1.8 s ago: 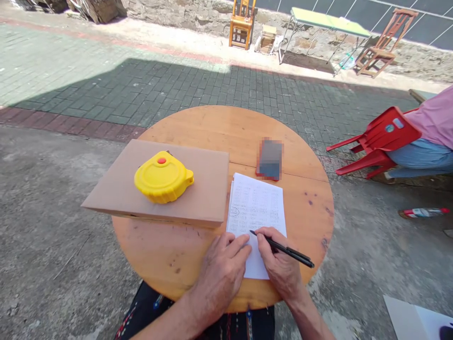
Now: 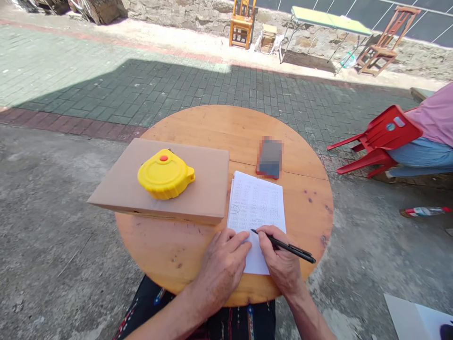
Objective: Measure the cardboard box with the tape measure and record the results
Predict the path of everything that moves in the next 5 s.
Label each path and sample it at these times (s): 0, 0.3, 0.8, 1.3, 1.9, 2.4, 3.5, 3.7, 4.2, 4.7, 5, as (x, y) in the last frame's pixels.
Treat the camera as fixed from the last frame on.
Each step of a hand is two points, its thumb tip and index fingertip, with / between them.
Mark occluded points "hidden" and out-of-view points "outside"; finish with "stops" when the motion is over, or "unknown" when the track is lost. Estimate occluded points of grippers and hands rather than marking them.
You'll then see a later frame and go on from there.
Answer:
black pen: (285, 246) (284, 245) (289, 245) (287, 244) (286, 244) (289, 245) (294, 246) (295, 244) (291, 243) stops
right hand: (262, 233)/(255, 235) (261, 233)/(255, 236) (266, 231)/(261, 233) (264, 230)/(259, 234) (263, 232)/(258, 235) (266, 232)/(260, 235) (270, 232)/(264, 235) (271, 230)/(266, 233) (268, 230)/(263, 233) stops

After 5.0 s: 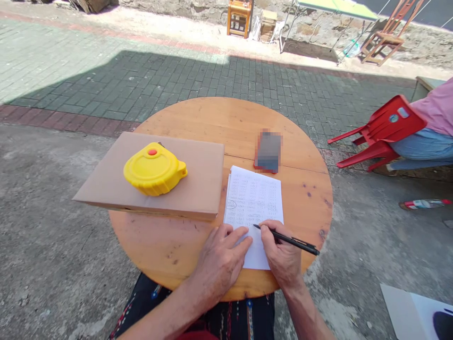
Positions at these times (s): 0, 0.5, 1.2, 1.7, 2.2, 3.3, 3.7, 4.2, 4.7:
black pen: (287, 239) (298, 235) (294, 228) (280, 218) (285, 221) (285, 201) (279, 209) stops
left hand: (241, 248)/(252, 241) (241, 248)/(252, 242) (243, 248)/(253, 246) (244, 249)/(252, 250) (242, 254)/(252, 250) (242, 265)/(250, 255) (240, 267)/(248, 265) (227, 317)/(230, 328) (145, 271)/(147, 249)
right hand: (265, 226)/(259, 229) (274, 221)/(269, 222) (284, 219)/(281, 204) (288, 222)/(274, 205) (299, 221)/(287, 207) (294, 215)/(289, 214) (302, 213)/(291, 206) (310, 213)/(301, 203) (339, 231)/(328, 221)

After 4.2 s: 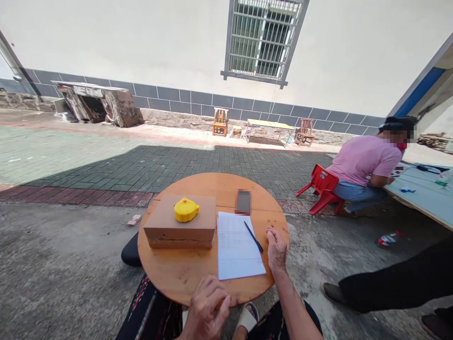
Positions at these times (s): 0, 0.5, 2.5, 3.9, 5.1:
yellow tape measure: (185, 211) (185, 211) (185, 211) (183, 208) (232, 235)
brown cardboard box: (181, 222) (181, 222) (181, 222) (181, 222) (184, 233)
left hand: (223, 293)/(226, 305) (150, 312)/(152, 294) unknown
right hand: (269, 232)/(265, 230) (283, 238)/(280, 236) unknown

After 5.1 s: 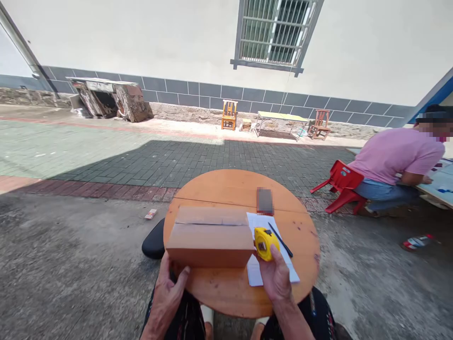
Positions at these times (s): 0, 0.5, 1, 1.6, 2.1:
yellow tape measure: (266, 243) (260, 330) (275, 323) (264, 211) (262, 212)
left hand: (183, 264)/(170, 246) (231, 329)/(234, 324) (190, 310)/(188, 314) (176, 213)/(172, 217) (182, 211)/(178, 216)
right hand: (272, 244)/(266, 235) outside/(258, 311) (303, 334)/(272, 311) (271, 209)/(261, 214) unknown

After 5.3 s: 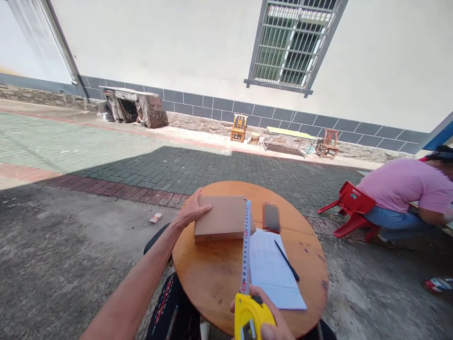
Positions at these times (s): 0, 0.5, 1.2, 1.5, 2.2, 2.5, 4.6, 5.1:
yellow tape measure: hidden (239, 282) (233, 273) (234, 277) outside (245, 335) (230, 217) (230, 217)
left hand: (211, 206)/(206, 191) (212, 211)/(207, 195) (201, 237)/(196, 224) (200, 238)/(197, 224) (181, 248)/(180, 239) (212, 300)/(215, 290) outside outside

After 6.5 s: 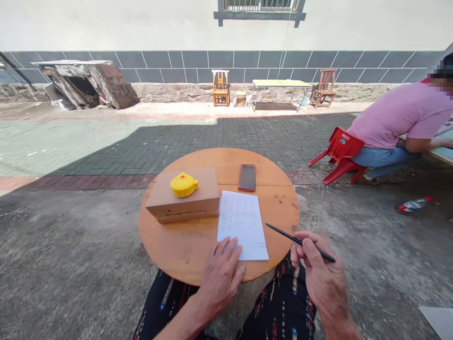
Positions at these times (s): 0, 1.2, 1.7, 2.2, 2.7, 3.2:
black pen: (300, 243) (270, 226) (269, 230) (266, 232) stops
right hand: (305, 241)/(297, 236) (254, 220)/(253, 226) (253, 224)/(250, 227) (250, 225)/(246, 229) stops

